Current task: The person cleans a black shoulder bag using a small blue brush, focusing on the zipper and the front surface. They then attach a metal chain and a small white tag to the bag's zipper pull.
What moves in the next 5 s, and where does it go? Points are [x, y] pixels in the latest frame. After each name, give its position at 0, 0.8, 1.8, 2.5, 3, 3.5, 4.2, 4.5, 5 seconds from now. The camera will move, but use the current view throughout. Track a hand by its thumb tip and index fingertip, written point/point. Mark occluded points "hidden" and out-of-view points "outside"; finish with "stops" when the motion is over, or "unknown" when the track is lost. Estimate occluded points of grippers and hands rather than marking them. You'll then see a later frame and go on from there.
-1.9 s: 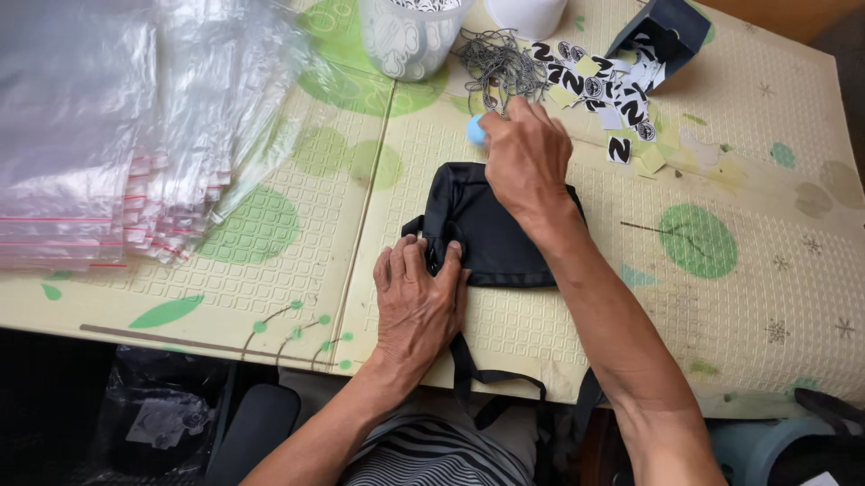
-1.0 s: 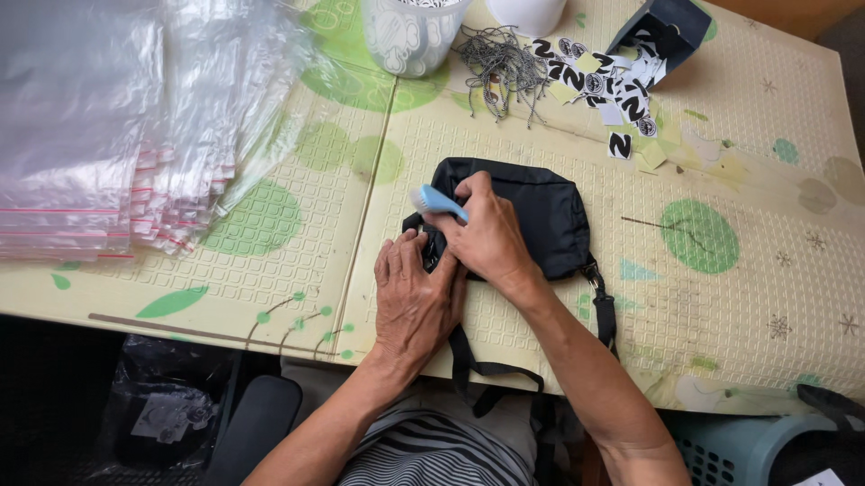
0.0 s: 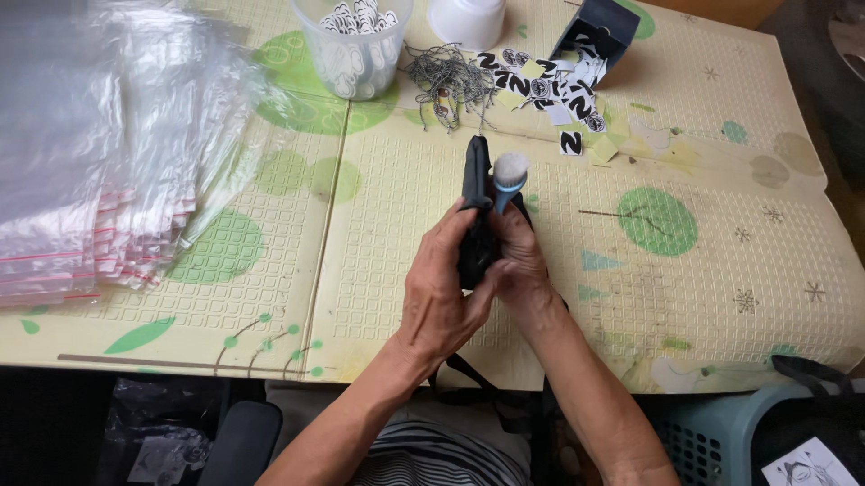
black shoulder bag: [480, 216] [495, 232] [473, 242] [477, 222] stops
small blue brush: [506, 192] [525, 188] [459, 228] [421, 205] [428, 203] [430, 205] [422, 209] [417, 207] [415, 202]
left hand: [505, 262]/[468, 209] [458, 252]/[465, 216] [431, 247]/[444, 236] [399, 248]/[380, 222] [391, 301]/[378, 246] [364, 170]/[370, 152] [358, 182]/[342, 163] [419, 264]/[367, 235] [400, 250]/[372, 228]
right hand: [489, 207]/[477, 191] [525, 195]/[533, 183] [467, 227]/[463, 236] [432, 208]/[422, 192] [438, 204]/[428, 193] [443, 208]/[442, 188] [417, 232]/[400, 212] [415, 233]/[397, 208] [429, 221]/[404, 205]

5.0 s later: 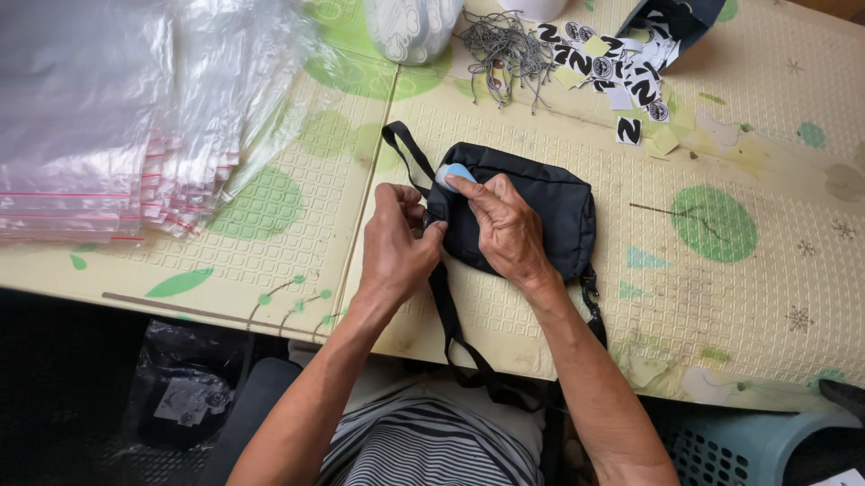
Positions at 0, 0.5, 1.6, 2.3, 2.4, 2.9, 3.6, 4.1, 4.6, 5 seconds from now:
small blue brush: [461, 177] [454, 192] [462, 182] [422, 203] [460, 198] [418, 207] [456, 223] [457, 202] [451, 205] [422, 233]
left hand: [440, 225]/[413, 200] [438, 227]/[407, 200] [431, 185]/[437, 190] [431, 186]/[449, 190] [432, 185]/[448, 187] [433, 187]/[452, 189] [414, 218]/[430, 202] [415, 214]/[428, 203] [414, 219]/[429, 204] [411, 245]/[426, 201]
right hand: [473, 197]/[449, 179] [469, 204]/[447, 181] [472, 193]/[468, 178] [444, 208]/[432, 217] [480, 213]/[467, 220] [433, 216]/[425, 217] [474, 231]/[460, 211] [480, 220]/[457, 201] [475, 221]/[456, 200] [443, 242]/[420, 231]

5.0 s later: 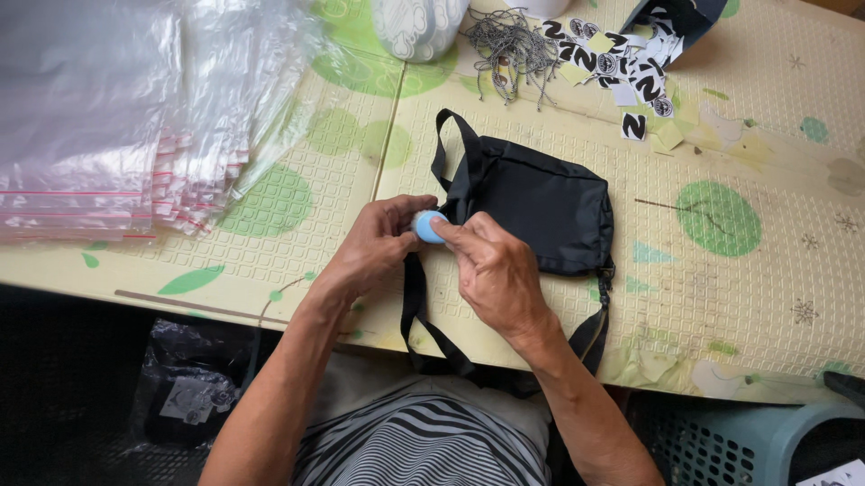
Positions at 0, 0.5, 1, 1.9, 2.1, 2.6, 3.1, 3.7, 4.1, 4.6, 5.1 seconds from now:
small blue brush: [432, 228] [437, 221] [459, 205] [481, 206] [496, 198] [462, 219] [482, 198] [452, 229] [444, 227] [462, 237] [464, 238]
left hand: [421, 241]/[435, 198] [426, 236]/[435, 200] [433, 229]/[431, 198] [443, 220]/[435, 214] [449, 232]/[428, 218] [447, 236]/[430, 224] [448, 234]/[428, 220] [438, 236]/[422, 216] [443, 250]/[412, 214] [428, 226]/[431, 219] [434, 248]/[442, 219]
right hand: [454, 237]/[431, 227] [454, 238]/[436, 228] [474, 213]/[459, 195] [495, 217]/[483, 195] [517, 212]/[499, 190] [485, 232]/[462, 225] [503, 214]/[488, 195] [467, 239]/[445, 224] [464, 237]/[440, 225] [483, 253]/[463, 236] [486, 250]/[464, 226]

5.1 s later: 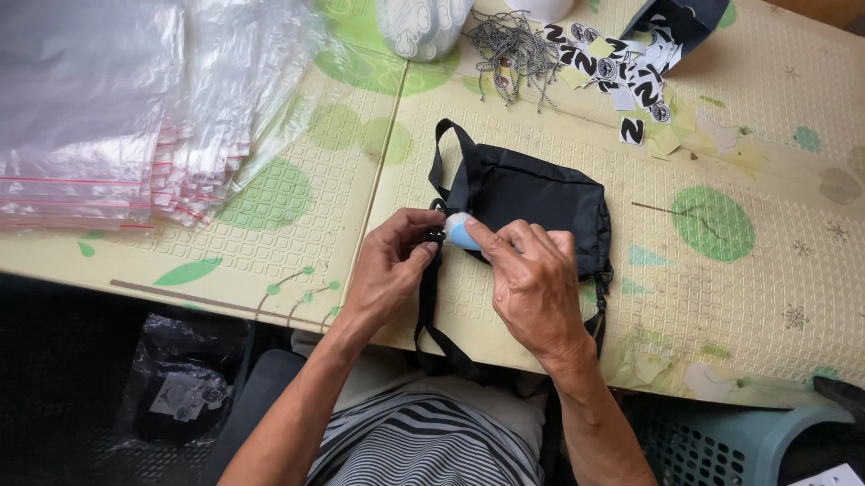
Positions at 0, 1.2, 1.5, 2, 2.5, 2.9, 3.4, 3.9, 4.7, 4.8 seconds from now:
small blue brush: [465, 234] [470, 251] [449, 246] [450, 242] [459, 246] [483, 241] [454, 249] [436, 257] [501, 220] [495, 217]
left hand: [434, 244]/[443, 215] [442, 258]/[454, 223] [438, 257]/[453, 214] [436, 259]/[452, 214] [440, 260]/[450, 217] [434, 259]/[437, 225] [414, 232]/[427, 223] [411, 232]/[426, 224] [445, 244]/[478, 188] [450, 239]/[469, 187]
right hand: [486, 246]/[465, 222] [498, 266]/[457, 236] [473, 258]/[447, 239] [475, 249]/[455, 239] [490, 268]/[465, 243] [505, 257]/[491, 234] [469, 268]/[458, 237] [449, 275]/[438, 252] [516, 236]/[510, 209] [508, 231]/[500, 207]

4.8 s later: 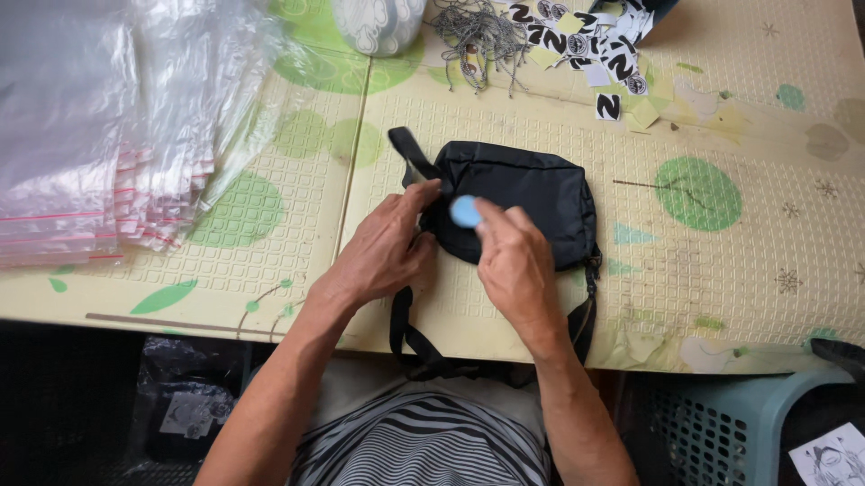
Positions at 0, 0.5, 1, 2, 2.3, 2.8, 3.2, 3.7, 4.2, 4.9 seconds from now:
black shoulder bag: [516, 203] [523, 208] [517, 211] [516, 210] [514, 207] [516, 203] [517, 201] [517, 201] [517, 205] [539, 218]
small blue brush: [469, 212] [477, 213] [593, 190] [478, 257] [550, 270] [562, 270] [444, 245] [562, 258] [569, 298] [655, 318]
left hand: [426, 239]/[440, 184] [439, 244]/[458, 217] [444, 248]/[446, 222] [442, 252]/[447, 215] [445, 251]/[446, 219] [460, 208]/[431, 225] [462, 208]/[431, 219] [460, 215]/[433, 226] [465, 255]/[436, 240] [622, 288]/[640, 250]
right hand: [483, 226]/[473, 201] [481, 219]/[470, 200] [608, 208]/[601, 195] [494, 274]/[485, 252] [562, 291]/[558, 268] [573, 296]/[575, 264] [456, 269]/[452, 232] [569, 280]/[569, 256] [585, 326]/[571, 289] [647, 300]/[630, 307]

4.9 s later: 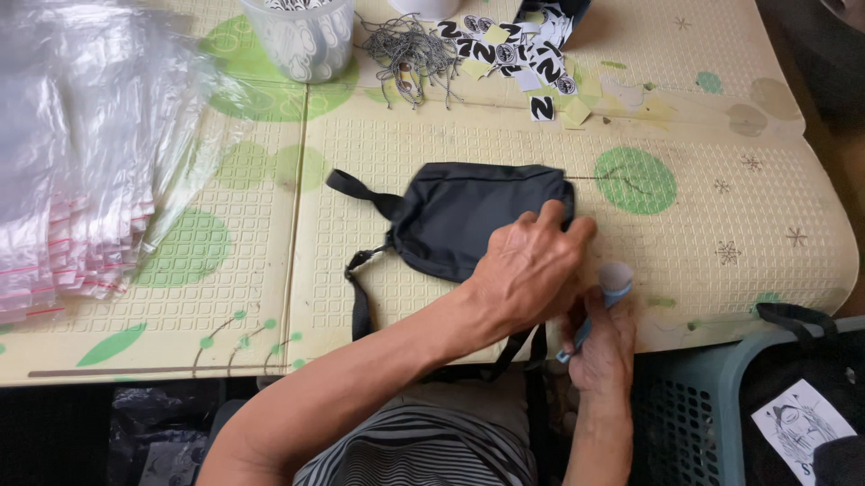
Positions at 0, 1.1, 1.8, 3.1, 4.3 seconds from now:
black shoulder bag: [478, 217] [427, 188] stops
small blue brush: [604, 300] [542, 211] [403, 181] [450, 155] [480, 137]
left hand: [563, 274]/[573, 236] [362, 217]/[352, 195] [392, 233]/[343, 197] [401, 239]/[350, 193] [420, 255]/[348, 187]
right hand: [594, 283]/[580, 292] [502, 209]/[527, 211] [408, 189]/[393, 164] [458, 171]/[448, 155] [488, 147]/[477, 129]

